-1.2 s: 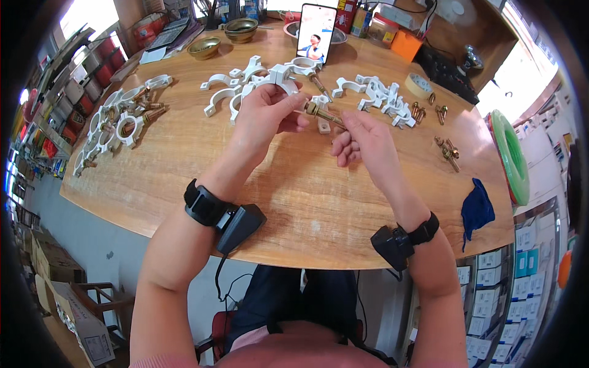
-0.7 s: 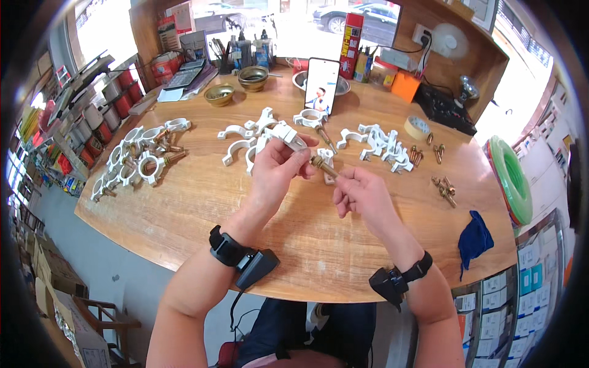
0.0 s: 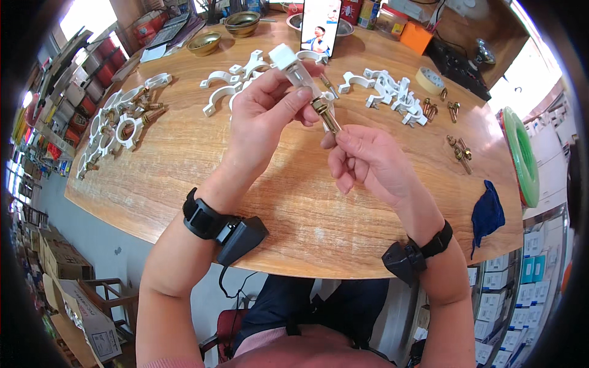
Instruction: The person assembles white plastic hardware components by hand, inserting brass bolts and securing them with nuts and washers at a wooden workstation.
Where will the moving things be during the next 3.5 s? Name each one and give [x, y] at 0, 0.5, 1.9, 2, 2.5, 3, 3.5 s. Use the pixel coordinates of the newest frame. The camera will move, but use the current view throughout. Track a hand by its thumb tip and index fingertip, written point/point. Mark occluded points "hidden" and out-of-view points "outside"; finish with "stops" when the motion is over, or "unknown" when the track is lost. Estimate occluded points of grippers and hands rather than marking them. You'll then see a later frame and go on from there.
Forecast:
white plastic ring pipe clamp: [294, 70] [281, 72] [280, 75] [285, 77] [269, 76] [277, 72] [279, 76]
brass expansion bolt: [328, 117] [337, 124] [327, 135] [319, 142] [333, 128] stops
left hand: [306, 89]/[312, 73] [314, 106]/[316, 94] [303, 108]/[318, 104] [303, 113]/[318, 106] [302, 113]/[309, 89] [306, 106]/[315, 87] [309, 110]/[314, 88]
right hand: [345, 130]/[332, 145] [342, 134]/[335, 135] [333, 151]/[326, 166] [333, 151]/[321, 172] [343, 137]/[331, 145] stops

